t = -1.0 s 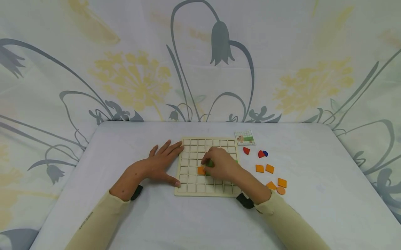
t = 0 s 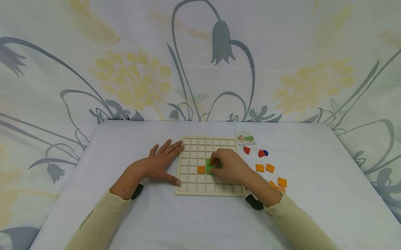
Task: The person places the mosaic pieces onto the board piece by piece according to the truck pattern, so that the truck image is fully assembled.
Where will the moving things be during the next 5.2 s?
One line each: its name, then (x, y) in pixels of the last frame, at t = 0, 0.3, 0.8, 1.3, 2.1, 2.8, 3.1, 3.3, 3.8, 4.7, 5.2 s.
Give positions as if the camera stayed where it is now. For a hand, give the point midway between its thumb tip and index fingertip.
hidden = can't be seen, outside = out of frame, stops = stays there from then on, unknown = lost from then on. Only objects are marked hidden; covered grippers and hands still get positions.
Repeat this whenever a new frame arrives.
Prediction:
orange square tile: (260, 167) (260, 167) (260, 167) (253, 164) (212, 163) (193, 165) (193, 170) stops
right hand: (213, 168) (240, 162) (259, 168) (253, 164) (213, 162) (194, 162) (194, 166) (196, 167) (225, 167) (270, 168) (262, 166)

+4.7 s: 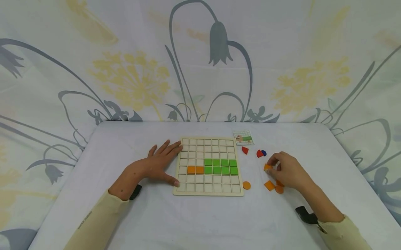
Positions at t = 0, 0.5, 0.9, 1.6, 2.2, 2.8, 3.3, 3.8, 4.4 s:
orange square tile: (268, 167) (261, 165) (246, 163) (214, 162) (188, 166) (182, 170) stops
right hand: (268, 168) (261, 166) (246, 164) (214, 162) (189, 163) (186, 167) (223, 164) (273, 172) (280, 182)

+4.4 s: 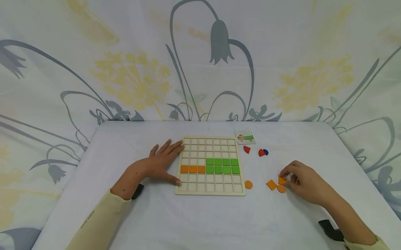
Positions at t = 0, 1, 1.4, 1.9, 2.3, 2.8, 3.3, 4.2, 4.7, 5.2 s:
orange square tile: (283, 181) (250, 164) (224, 161) (203, 159) stops
orange square tile: (271, 185) (271, 185) (271, 185) (271, 185) (271, 185) (271, 185) (271, 184) (270, 182) (253, 169) (233, 160)
right hand: (282, 181) (249, 165) (224, 161) (205, 157) (204, 158) (212, 158) (243, 165) (269, 182) (252, 170) (233, 161)

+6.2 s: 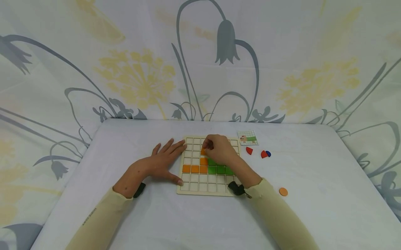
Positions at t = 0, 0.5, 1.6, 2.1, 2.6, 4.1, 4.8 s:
right hand: (206, 150) (207, 153) (250, 170) (265, 161) (264, 154) (265, 161) (260, 161)

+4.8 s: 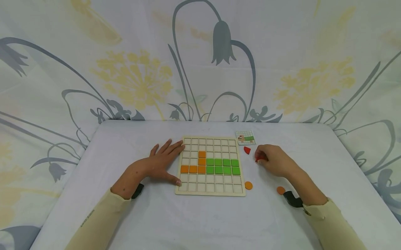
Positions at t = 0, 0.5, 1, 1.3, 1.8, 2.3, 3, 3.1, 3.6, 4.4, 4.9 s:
red quarter-circle tile: (258, 160) (234, 155) (211, 153) (200, 152) (194, 153) stops
red quarter-circle tile: (247, 150) (247, 150) (247, 150) (247, 150) (247, 150) (247, 150) (247, 149) (247, 149) (246, 149) (224, 146) (199, 153)
right hand: (258, 160) (234, 155) (212, 151) (201, 150) (196, 151) (196, 151) (233, 140) (239, 140) (247, 149) (223, 150) (201, 153)

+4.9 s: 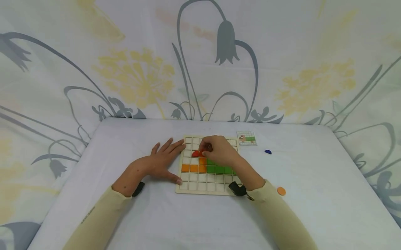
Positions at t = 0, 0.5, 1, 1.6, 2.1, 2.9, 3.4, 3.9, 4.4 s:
red quarter-circle tile: (200, 153) (188, 158) stops
blue semicircle tile: (268, 151) (268, 151) (268, 151) (268, 151) (268, 151) (267, 151) (263, 151) (244, 150) (219, 154)
right hand: (203, 153) (191, 156) (189, 157) (197, 155) (235, 150) (269, 150) (266, 151) (247, 150) (221, 154)

